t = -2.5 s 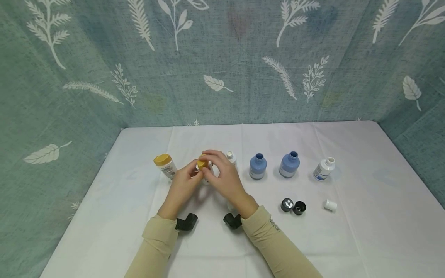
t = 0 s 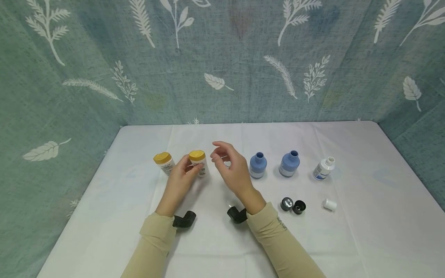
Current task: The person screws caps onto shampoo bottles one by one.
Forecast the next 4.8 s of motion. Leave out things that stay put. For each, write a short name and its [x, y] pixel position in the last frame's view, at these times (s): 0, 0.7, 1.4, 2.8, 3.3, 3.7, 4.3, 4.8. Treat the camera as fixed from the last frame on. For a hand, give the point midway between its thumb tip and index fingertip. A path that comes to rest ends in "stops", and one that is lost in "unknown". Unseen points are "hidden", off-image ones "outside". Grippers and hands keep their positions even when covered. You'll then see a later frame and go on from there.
left hand: [193, 159] [193, 158] [190, 152] [212, 153] [217, 149] [223, 157] [221, 165] [224, 157]
right hand: [206, 150] [205, 150] [205, 151] [244, 142] [234, 168] [229, 179] [222, 196] [221, 208]

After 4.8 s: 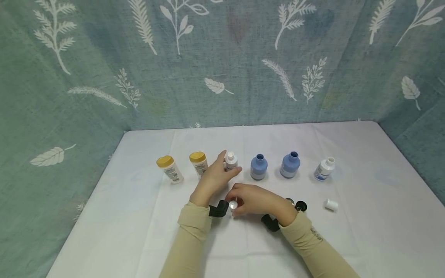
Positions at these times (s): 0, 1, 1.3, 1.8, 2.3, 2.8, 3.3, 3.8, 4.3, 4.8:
white round cap: [233, 205] [237, 163] [231, 153] [231, 154] [232, 155] stops
left hand: [225, 158] [228, 161] [228, 162] [227, 164] stops
right hand: [223, 209] [226, 164] [221, 153] stops

